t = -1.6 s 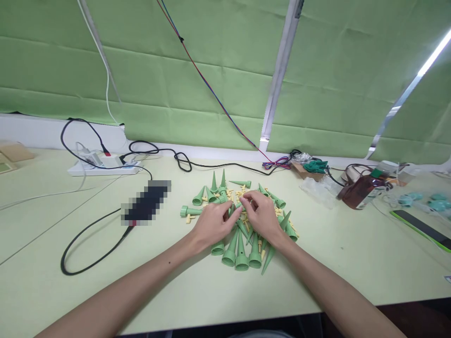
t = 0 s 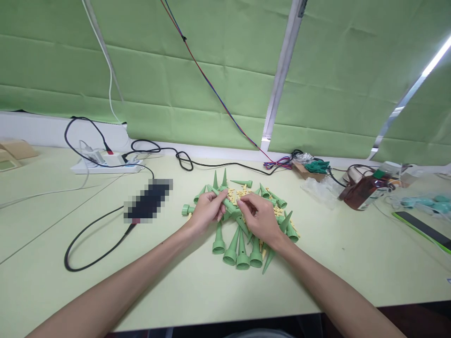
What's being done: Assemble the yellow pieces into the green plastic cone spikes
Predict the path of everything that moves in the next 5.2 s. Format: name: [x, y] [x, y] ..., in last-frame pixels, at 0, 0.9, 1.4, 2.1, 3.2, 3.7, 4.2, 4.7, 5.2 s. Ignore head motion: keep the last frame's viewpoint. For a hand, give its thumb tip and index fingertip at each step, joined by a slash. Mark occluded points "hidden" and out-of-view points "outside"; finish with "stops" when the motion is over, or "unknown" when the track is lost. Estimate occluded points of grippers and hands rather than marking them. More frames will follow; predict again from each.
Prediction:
green plastic cone spike: [228, 205] [230, 209] [230, 209] [234, 211] [239, 197] [241, 207] [243, 206] [241, 205] [239, 200]
small yellow plastic valve: [238, 202] [236, 204] [237, 203] [241, 201] [247, 192] [246, 197] stops
left hand: [230, 189]/[225, 203] [234, 195]/[224, 213] [236, 198]/[222, 214] [238, 206]/[240, 204] [231, 194]/[234, 202] [239, 201]/[235, 207] [236, 209]/[243, 202] [230, 208]/[235, 197] [238, 198]/[232, 216]
right hand: [240, 202]/[238, 208] [238, 204]/[239, 213] [238, 205]/[239, 213] [241, 202]/[244, 210] [250, 190]/[251, 199] [247, 192]/[249, 202] stops

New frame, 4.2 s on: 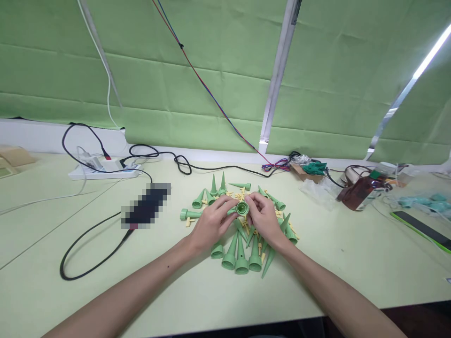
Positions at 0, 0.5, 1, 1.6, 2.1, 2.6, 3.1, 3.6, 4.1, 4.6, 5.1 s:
left hand: [235, 212]/[241, 206] [229, 211]/[233, 201] [237, 202]/[231, 219] [241, 210]/[236, 215] [240, 213]/[241, 213] [236, 212]/[245, 206] [236, 212]/[245, 206] [233, 214]/[244, 206] [234, 199]/[230, 217] [240, 205]/[229, 216] [240, 210]/[232, 214]

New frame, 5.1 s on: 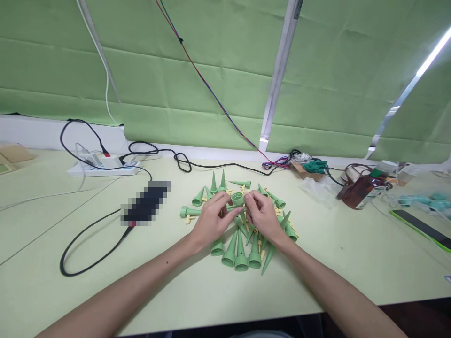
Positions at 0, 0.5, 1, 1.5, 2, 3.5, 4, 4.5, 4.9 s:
left hand: [240, 207]/[232, 212] [231, 210]/[242, 204] [231, 197]/[231, 214] [239, 204]/[230, 217] [242, 217]/[243, 214] [242, 199]/[241, 216] [239, 199]/[240, 213] [239, 198]/[239, 211] [242, 203]/[232, 218]

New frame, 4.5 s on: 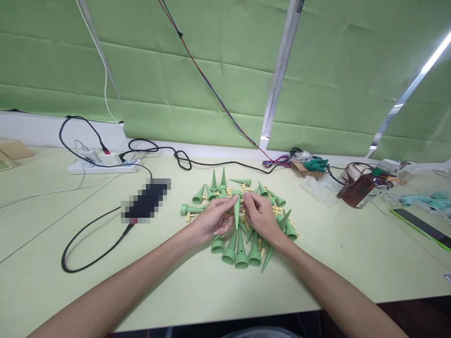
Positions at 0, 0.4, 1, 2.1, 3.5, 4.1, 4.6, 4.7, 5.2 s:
left hand: [239, 196]/[239, 209] [242, 201]/[232, 216] [239, 214]/[248, 201] [235, 202]/[231, 219] [235, 197]/[231, 212] [243, 208]/[235, 211] [235, 205]/[236, 200] [235, 200]/[233, 208] [240, 202]/[235, 212]

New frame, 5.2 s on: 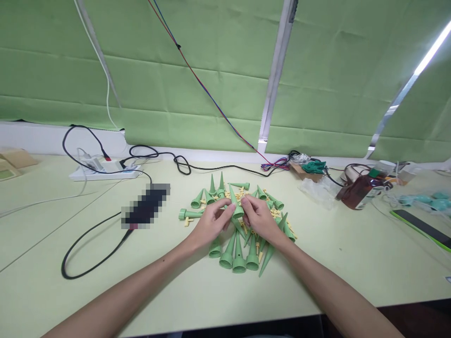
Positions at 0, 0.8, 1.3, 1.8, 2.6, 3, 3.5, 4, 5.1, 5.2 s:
left hand: [237, 206]/[233, 216] [234, 204]/[231, 212] [241, 211]/[229, 217] [237, 211]/[233, 210] [233, 204]/[232, 217] [238, 215]/[239, 210] [233, 204]/[232, 211] [237, 207]/[231, 219] [237, 209]/[234, 217] [233, 204]/[234, 219]

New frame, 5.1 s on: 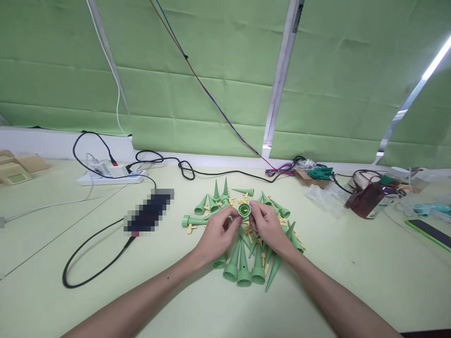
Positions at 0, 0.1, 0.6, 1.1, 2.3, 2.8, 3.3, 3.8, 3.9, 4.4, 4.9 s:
green plastic cone spike: [245, 210] [245, 211] [241, 214] [241, 212] [241, 219] [241, 216] [241, 217] [241, 215] [240, 215] [240, 216] [238, 223]
left hand: [243, 216]/[239, 225] [239, 211]/[239, 227] [243, 212]/[242, 223] [245, 222]/[242, 217] [244, 224]/[243, 225] [244, 220]/[237, 229] [245, 221]/[232, 231] [249, 220]/[235, 230] [249, 219]/[237, 229] stops
right hand: [251, 201]/[255, 222] [251, 201]/[255, 222] [245, 208]/[253, 225] [246, 207]/[256, 224] [244, 206]/[256, 227] [244, 208]/[257, 225] [243, 208]/[255, 228] [243, 208]/[254, 229] [243, 209]/[254, 228] [243, 211]/[254, 225] [242, 215]/[252, 229]

